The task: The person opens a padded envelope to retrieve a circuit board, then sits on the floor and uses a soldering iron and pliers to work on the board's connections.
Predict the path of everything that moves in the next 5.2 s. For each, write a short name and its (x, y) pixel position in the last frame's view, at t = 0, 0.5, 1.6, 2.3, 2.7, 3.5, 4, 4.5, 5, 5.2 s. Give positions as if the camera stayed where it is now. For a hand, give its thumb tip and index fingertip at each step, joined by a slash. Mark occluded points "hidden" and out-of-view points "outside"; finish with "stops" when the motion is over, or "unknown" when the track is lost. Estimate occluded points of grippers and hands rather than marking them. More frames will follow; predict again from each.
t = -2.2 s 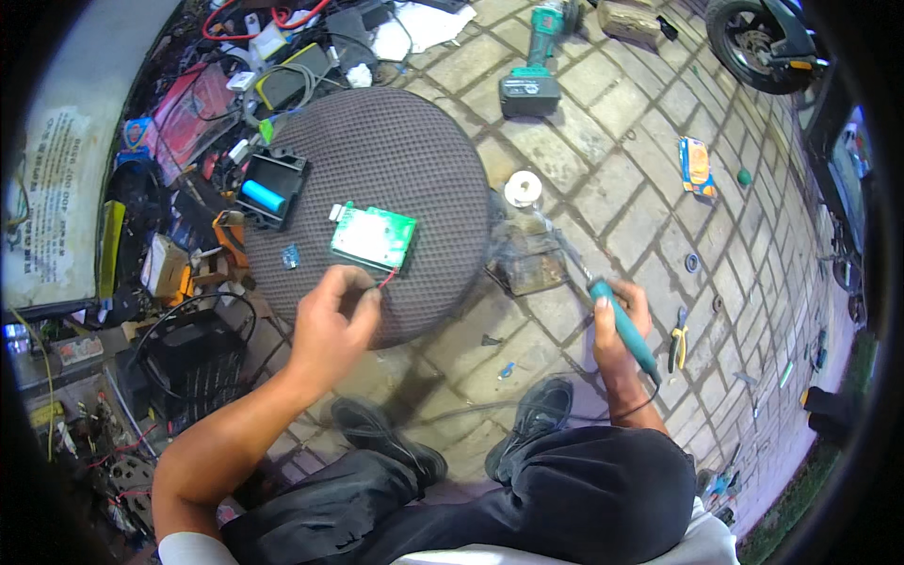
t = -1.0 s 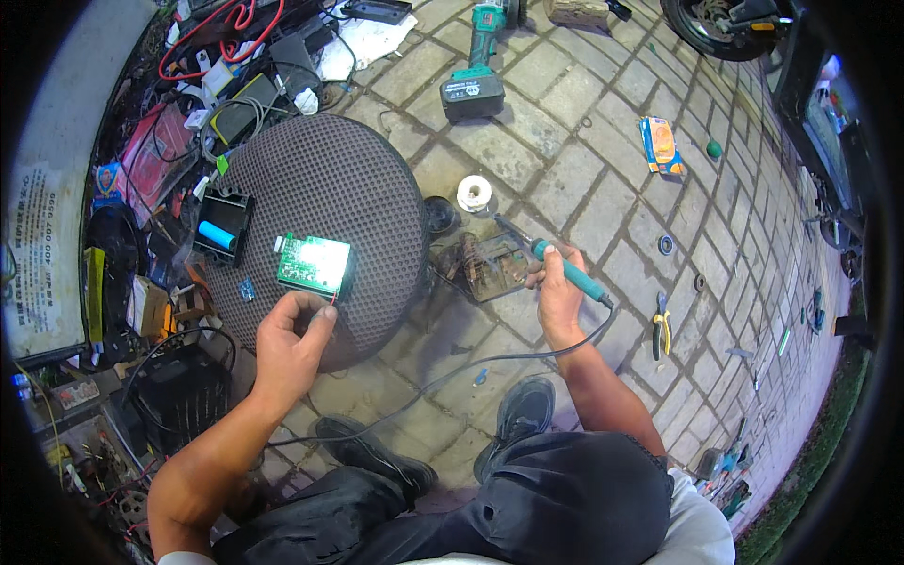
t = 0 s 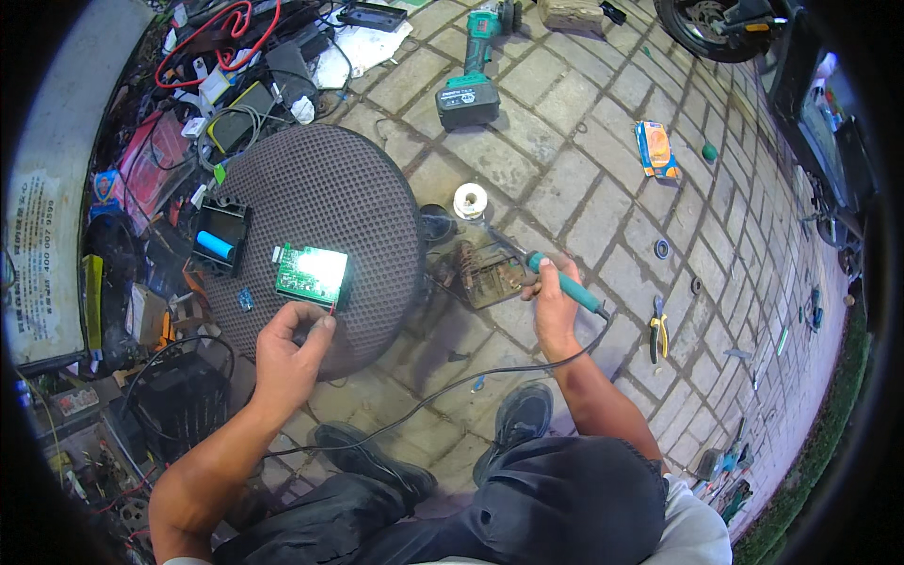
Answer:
teal soldering iron: (542, 266) (524, 345) (466, 343) (464, 344) (463, 346) (458, 348) (461, 348) (463, 348) (470, 342) (475, 340)
right hand: (547, 260)/(543, 261) (530, 361)/(535, 318) (466, 360)/(469, 323) (462, 363)/(468, 324) (462, 365)/(468, 325) (460, 366)/(462, 328) (461, 366)/(462, 326) (463, 367)/(466, 325) (469, 366)/(481, 318) (471, 362)/(486, 316)

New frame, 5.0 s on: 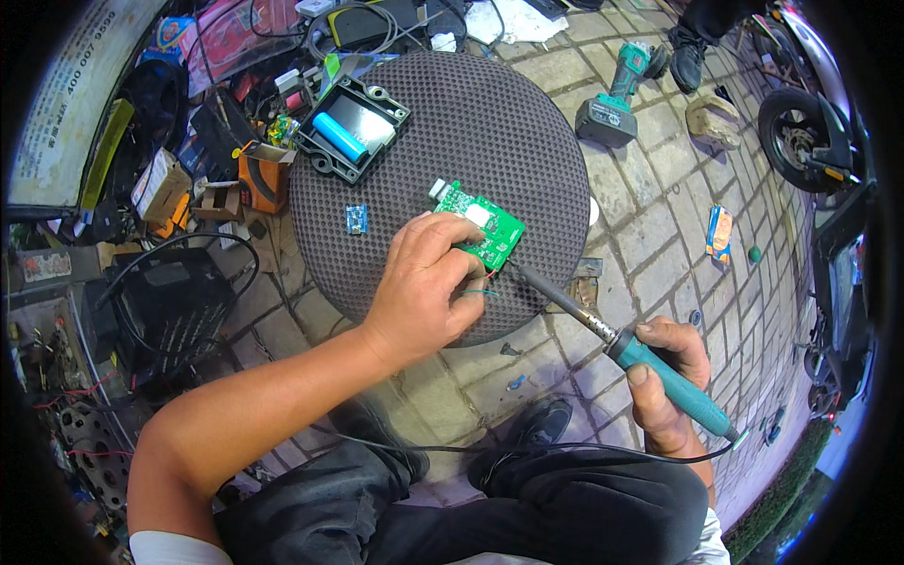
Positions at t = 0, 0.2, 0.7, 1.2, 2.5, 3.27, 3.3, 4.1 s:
teal soldering iron: (630, 350) (635, 349) (640, 354) (679, 356) (641, 396) (738, 294) (722, 300) (588, 261)
left hand: (466, 289)/(469, 273) (465, 290)/(468, 274) (467, 289)/(468, 276) (467, 286)/(462, 272) (476, 264)/(468, 240) (445, 259)/(445, 252) (441, 253)/(439, 247) (428, 254)/(427, 247)
right hand: (625, 371)/(644, 332) (629, 368)/(648, 332) (636, 371)/(652, 337) (661, 379)/(699, 344) (605, 390)/(614, 362) (714, 314)/(743, 276) (702, 317)/(727, 282) (586, 268)/(591, 252)

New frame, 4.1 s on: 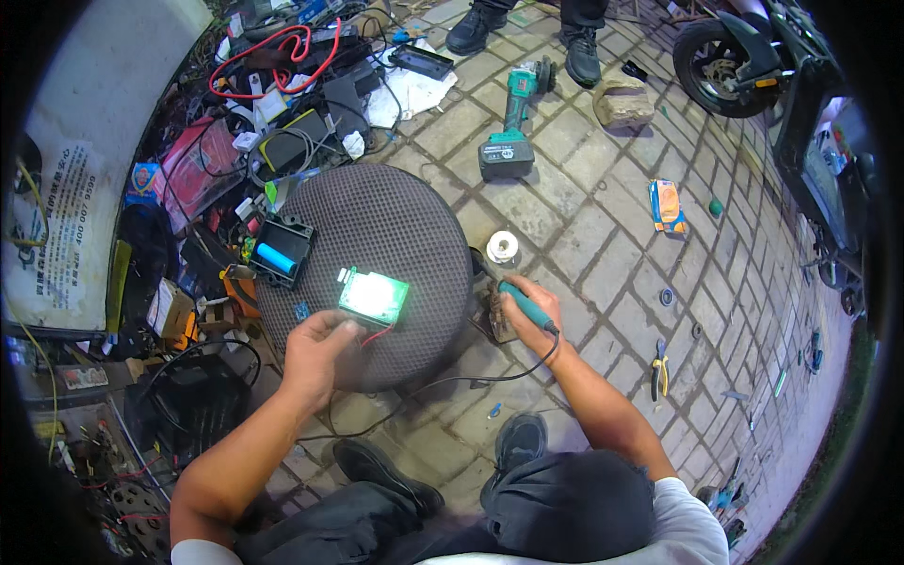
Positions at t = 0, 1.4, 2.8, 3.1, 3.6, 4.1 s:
teal soldering iron: (508, 290) (566, 308) (513, 295) (502, 291) (566, 294) (462, 352)
left hand: (352, 325)/(353, 320) (346, 325)/(345, 326) (337, 309)/(337, 311) (335, 306)/(341, 303) (350, 310)/(356, 304) (354, 311)/(359, 304)
right hand: (506, 296)/(510, 281) (557, 313)/(567, 297) (513, 301)/(515, 282) (499, 295)/(499, 278) (562, 311)/(567, 282) (468, 369)/(459, 336)

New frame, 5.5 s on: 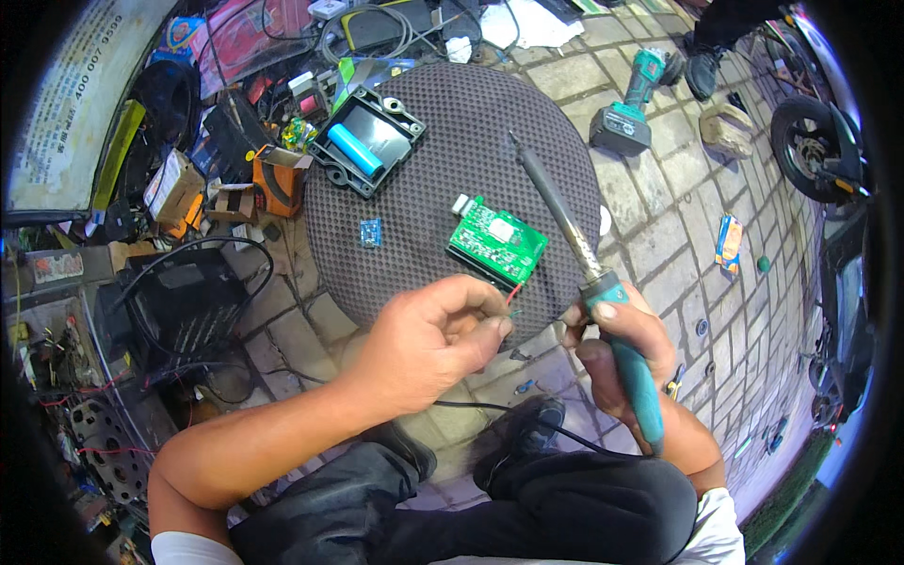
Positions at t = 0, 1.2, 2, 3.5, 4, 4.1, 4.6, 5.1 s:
teal soldering iron: (606, 297) (571, 335) (612, 334) stops
yellow and black pliers: (675, 381) (675, 381) (675, 381) (567, 369) (568, 339) stops
short green wire: (506, 323) (506, 338) (540, 349) (535, 342) (537, 340) (536, 341) stops
left hand: (499, 327)/(499, 317) (499, 340)/(501, 338) (523, 357)/(525, 346) (531, 341)/(530, 334) (531, 340)/(533, 334) (529, 341)/(532, 334) (530, 346)/(531, 339) (532, 350)/(532, 343)
right hand: (571, 343)/(591, 308) (554, 351)/(556, 339) (556, 354)/(566, 341) (560, 421)/(550, 348) (565, 369)/(579, 342) (567, 368)/(580, 340) (579, 367)/(588, 342) (582, 367)/(591, 345)

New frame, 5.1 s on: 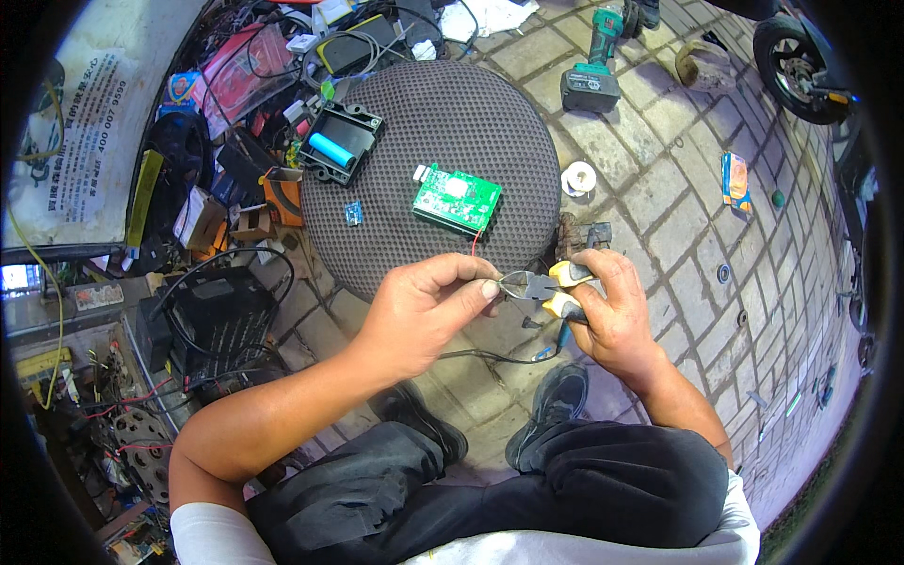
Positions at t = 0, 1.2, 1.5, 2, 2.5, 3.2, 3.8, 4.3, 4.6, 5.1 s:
teal soldering iron: (568, 322) (568, 322) (568, 322) (568, 322) (568, 322) (577, 295) (591, 231) (580, 225) (638, 248) (639, 256)
yellow and black pliers: (549, 288) (542, 308) (543, 308) (542, 306) (643, 259) (680, 318) stops
short green wire: (500, 285) (502, 287) (507, 283) (507, 279) (475, 270) (417, 245) (406, 248) (409, 249) stops
left hand: (493, 286)/(499, 283) (493, 294)/(495, 288) (497, 289)/(499, 287) (497, 285)/(499, 282) (469, 258)/(474, 259) (403, 220)/(401, 220) stops
right hand: (576, 314)/(576, 288) (539, 339)/(545, 312) (533, 344)/(536, 315) (533, 342)/(535, 310) (621, 292)/(622, 289) (581, 324)/(561, 306) (577, 260)/(579, 239) (565, 254)/(568, 236) (625, 266)/(629, 254) (649, 276)/(642, 265)

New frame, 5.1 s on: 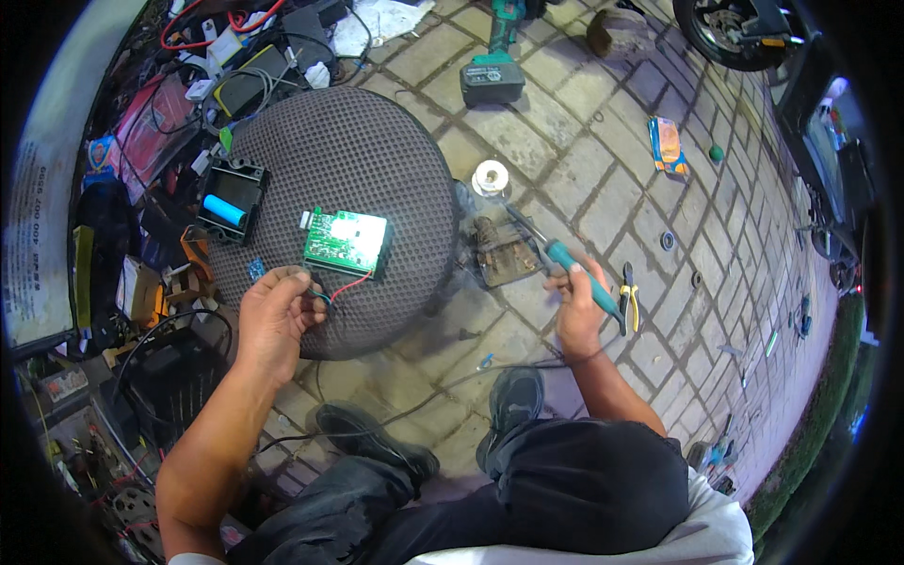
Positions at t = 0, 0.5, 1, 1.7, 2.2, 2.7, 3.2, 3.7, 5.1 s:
teal soldering iron: (559, 254) (594, 303) (593, 305) (580, 315) (533, 328) (525, 311) (528, 321) (522, 314) (536, 320)
right hand: (580, 267)/(572, 256) (645, 297)/(621, 286) (638, 301)/(618, 287) (562, 350)/(555, 326) (526, 358)/(527, 339) (541, 335)/(536, 310) (543, 342)/(543, 320) (537, 326)/(537, 316) (550, 328)/(548, 324)

